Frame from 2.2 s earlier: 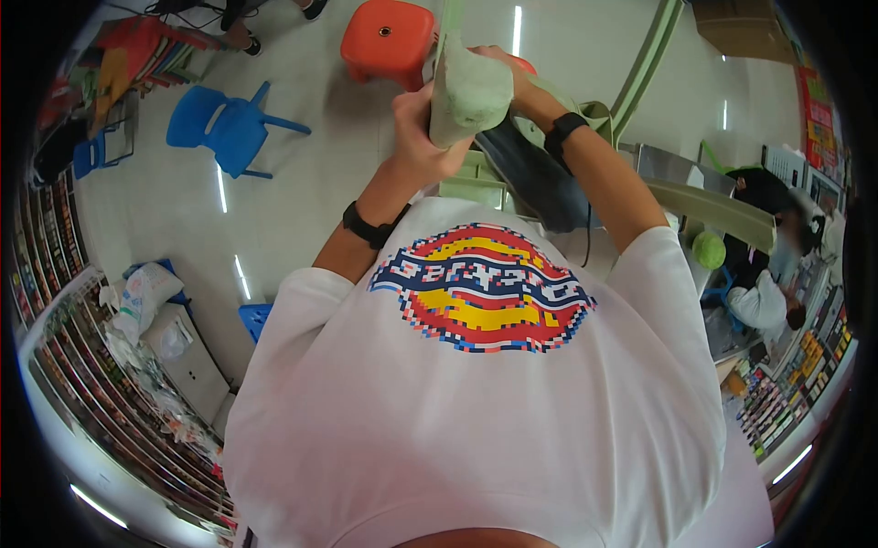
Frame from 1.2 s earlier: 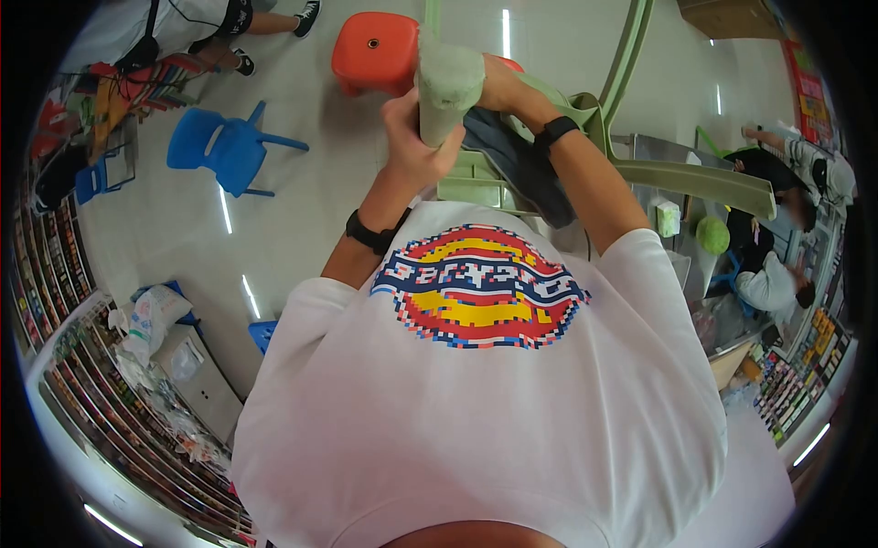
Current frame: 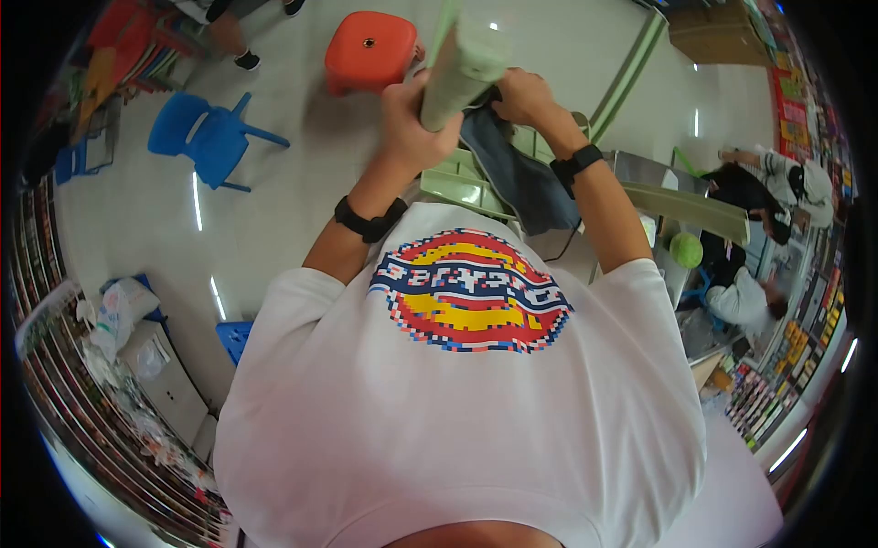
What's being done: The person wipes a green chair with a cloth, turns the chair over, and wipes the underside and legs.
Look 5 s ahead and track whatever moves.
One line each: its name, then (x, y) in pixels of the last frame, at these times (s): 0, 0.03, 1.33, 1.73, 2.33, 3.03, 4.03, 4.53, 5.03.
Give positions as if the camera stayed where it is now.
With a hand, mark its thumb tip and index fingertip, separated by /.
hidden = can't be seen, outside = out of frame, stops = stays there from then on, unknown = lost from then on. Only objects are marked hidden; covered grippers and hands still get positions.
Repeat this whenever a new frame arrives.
green plastic chair: (473, 164) (469, 164) (472, 154) (476, 150) (479, 155) (489, 122) (501, 153) (494, 159) (491, 154)
dark gray cloth: (519, 175) (518, 174) (525, 163) (518, 162) (531, 165) (544, 147) (543, 196) (518, 115) (568, 151)
left hand: (457, 102)/(461, 78) (457, 103)/(460, 79) (464, 92)/(465, 79) (464, 86)/(466, 66) (474, 88)/(474, 75) (453, 84)/(456, 60) (472, 105)/(472, 103) (455, 108)/(457, 84) (454, 106)/(457, 82)
right hand: (500, 102)/(491, 83) (501, 101)/(491, 82) (519, 98)/(514, 82) (513, 103)/(506, 85) (516, 97)/(518, 83) (567, 106)/(570, 94) (540, 138)/(542, 101) (530, 136)/(529, 102) (606, 130)/(602, 130)

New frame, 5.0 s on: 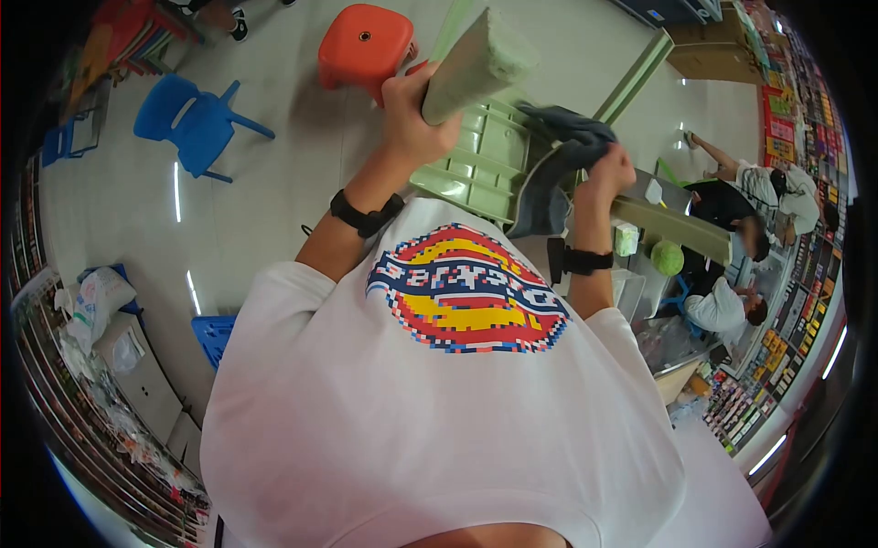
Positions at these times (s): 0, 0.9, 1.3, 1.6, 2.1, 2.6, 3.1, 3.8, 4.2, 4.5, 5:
green plastic chair: (491, 148) (491, 141) (499, 138) (493, 140) (496, 144) (500, 138) (496, 136) (505, 131) (514, 123) (506, 108) (501, 93)
dark gray cloth: (560, 153) (545, 153) (558, 154) (543, 160) (542, 159) (544, 163) (544, 156) (599, 131) (634, 118) (635, 268) (656, 226)
left hand: (457, 97)/(462, 74) (451, 100)/(455, 75) (459, 97)/(466, 72) (463, 97)/(470, 77) (461, 93)/(469, 70) (467, 85)/(473, 68) (463, 79)/(457, 82) (464, 74)/(467, 58) (469, 66)/(469, 51) (453, 60)/(442, 57) (410, 50)/(388, 47)
right hand: (598, 134)/(595, 134) (552, 114)/(559, 120) (597, 107)/(601, 104) (550, 129)/(551, 103) (543, 140)/(559, 106) (544, 132)/(555, 107) (534, 131)/(546, 107) (654, 134)/(653, 123) (681, 141)/(678, 124) (693, 255)/(698, 236) (691, 256)/(694, 235)

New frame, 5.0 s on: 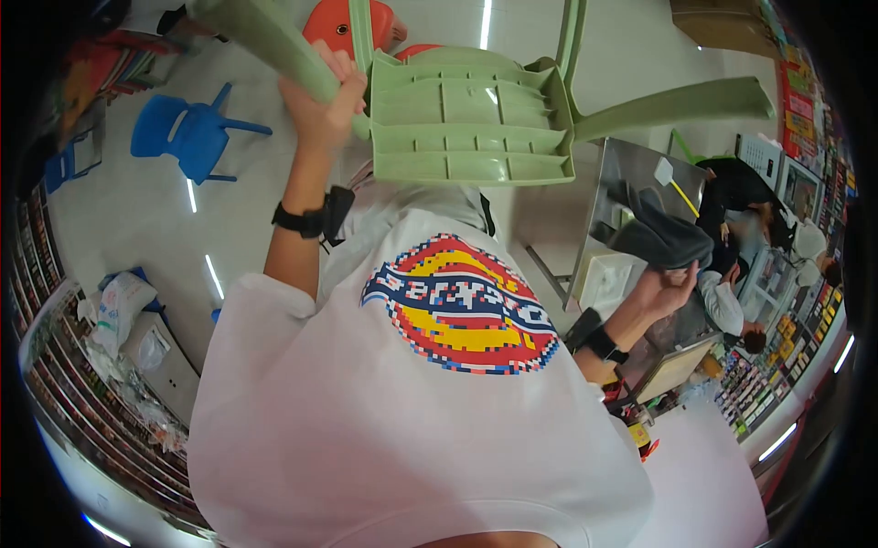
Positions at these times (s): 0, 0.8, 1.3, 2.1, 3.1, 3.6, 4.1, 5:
green plastic chair: (471, 116) (483, 113) (452, 120) (449, 126) (448, 132) (426, 137) (432, 93) (525, 150)
dark gray cloth: (658, 233) (588, 82) (558, 144) (552, 135) (573, 135) (543, 122) (511, 106) (555, 227)
left hand: (365, 80)/(337, 85) (483, 231)/(473, 209) (483, 223)/(478, 215) (469, 228)/(455, 217) (476, 234)/(460, 222) (480, 235)/(459, 221) (476, 229)/(466, 218) (462, 127)/(444, 136)
right hand: (694, 269)/(699, 246) (530, 80)/(531, 58) (542, 100)/(536, 74) (545, 108)/(545, 68) (512, 112)/(500, 90) (472, 138)/(458, 113) (452, 155)/(435, 122) (566, 238)/(562, 246)

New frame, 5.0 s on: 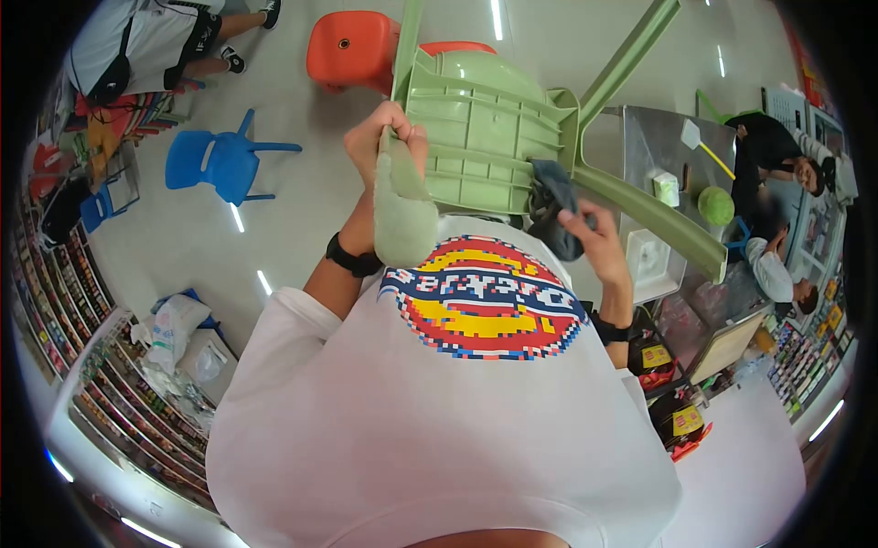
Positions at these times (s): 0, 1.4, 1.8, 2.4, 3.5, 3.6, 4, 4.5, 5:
green plastic chair: (483, 134) (524, 95) (522, 101) (526, 113) (540, 105) (534, 104) (510, 94) (457, 130) (494, 94)
dark gray cloth: (553, 205) (488, 90) (487, 92) (483, 80) (522, 115) (518, 111) (503, 111) (449, 80) (492, 112)
left hand: (418, 126)/(398, 139) (418, 119)/(403, 127) (431, 128)/(421, 137) (433, 132)/(423, 137) (457, 134)/(443, 138) (452, 137)/(438, 141) (422, 144)/(408, 149) (416, 141)/(404, 148) (436, 133)/(408, 142)
right hand: (565, 216)/(564, 225) (477, 141)/(448, 90) (449, 143)/(417, 84) (449, 116)/(432, 71) (464, 103)/(491, 30) (451, 104)/(471, 23) (429, 138)/(397, 64) (470, 130)/(429, 57) (419, 100)/(437, 41)

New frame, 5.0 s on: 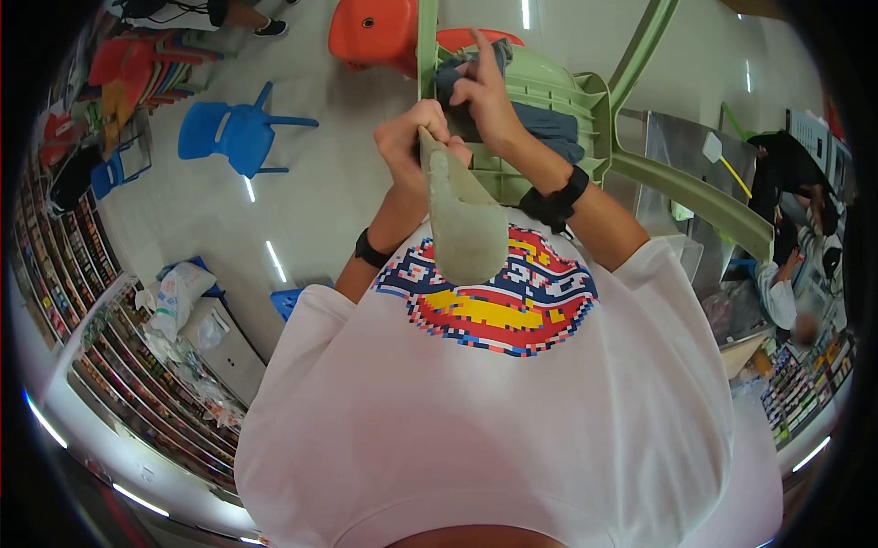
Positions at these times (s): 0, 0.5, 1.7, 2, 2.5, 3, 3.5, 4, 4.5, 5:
green plastic chair: (528, 99) (495, 139) (476, 143) (462, 140) (531, 91) (533, 93) (479, 120) (478, 121) (444, 102) (452, 124)
dark gray cloth: (521, 112) (504, 85) (512, 83) (507, 88) (509, 85) (507, 84) (593, 117) (568, 94) (522, 100) (513, 101)
left hand: (464, 133)/(435, 140) (450, 145)/(428, 147) (434, 134)/(421, 139) (432, 132)/(419, 137) (440, 128)/(427, 129) (443, 135)/(431, 136) (410, 126)/(396, 130) (415, 120)/(400, 125) (431, 129)/(414, 132) (434, 133)/(404, 141)
right hand: (448, 93)/(470, 33) (511, 111)/(534, 63) (496, 134)/(484, 106) (468, 139)/(453, 102) (454, 116)/(457, 91) (449, 122)/(452, 100) (662, 126)/(637, 124) (540, 129)/(541, 109) (492, 132)/(501, 118) (474, 134)/(508, 139)

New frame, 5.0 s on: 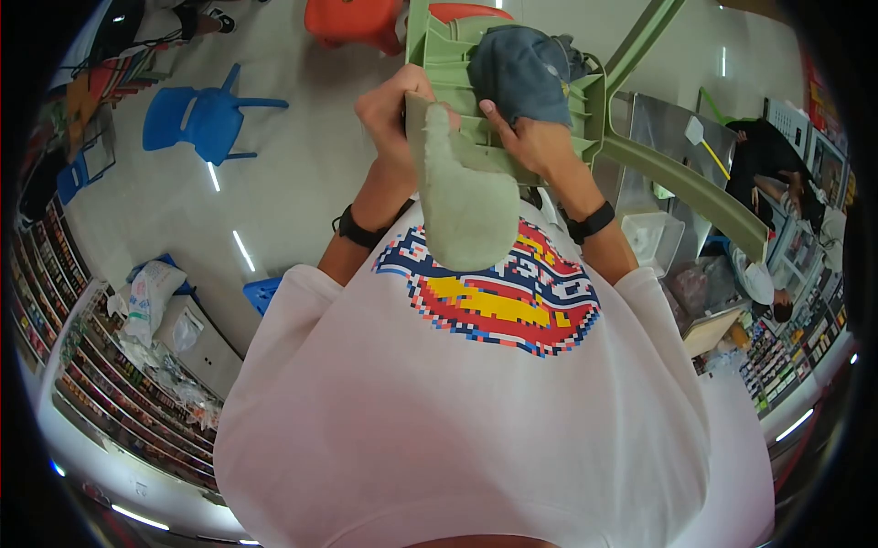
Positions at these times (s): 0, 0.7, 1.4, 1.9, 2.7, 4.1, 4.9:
green plastic chair: (477, 93) (560, 131) (557, 139) (550, 137) (481, 159) (463, 161) (475, 152)
dark gray cloth: (524, 75) (502, 74) (540, 64) (535, 74) (531, 67) (520, 75) (501, 73)
left hand: (457, 102)/(420, 109) (470, 110)/(433, 117) (472, 91)/(466, 67) (465, 98)/(456, 78) (453, 88)/(442, 66) (442, 94)/(434, 72) (422, 88)/(412, 95)
right hand: (484, 108)/(514, 114) (443, 131)/(461, 116) (443, 106)/(458, 93) (460, 118)/(467, 102) (451, 79)/(451, 77) (489, 125)/(468, 98) (513, 120)/(517, 96)

